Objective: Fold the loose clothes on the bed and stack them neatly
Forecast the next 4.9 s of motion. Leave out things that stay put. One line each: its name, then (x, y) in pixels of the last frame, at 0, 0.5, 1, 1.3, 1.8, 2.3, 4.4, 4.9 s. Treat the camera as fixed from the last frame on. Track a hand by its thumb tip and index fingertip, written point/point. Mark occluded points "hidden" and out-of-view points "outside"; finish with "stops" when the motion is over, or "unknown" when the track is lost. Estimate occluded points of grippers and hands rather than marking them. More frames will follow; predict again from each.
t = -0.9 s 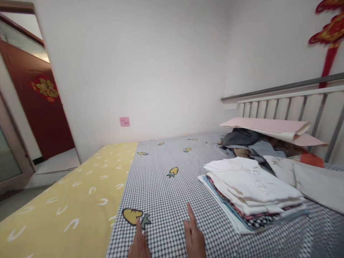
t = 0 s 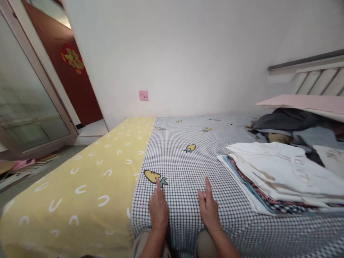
white garment with tie straps: (285, 164) (285, 164) (285, 164) (285, 164) (285, 164) (285, 164) (200, 146) (182, 180)
left hand: (159, 196)/(156, 180) (159, 191)/(153, 178) (160, 194)/(154, 178) (159, 193)/(154, 179) (159, 192)/(154, 178) (160, 191)/(155, 179) (159, 198)/(165, 186) (148, 200)/(152, 202)
right hand: (200, 192)/(208, 178) (200, 192)/(208, 178) (200, 192)/(207, 179) (200, 192)/(207, 178) (199, 192)/(205, 178) (200, 193)/(206, 180) (197, 157)/(192, 149) (217, 181)/(214, 179)

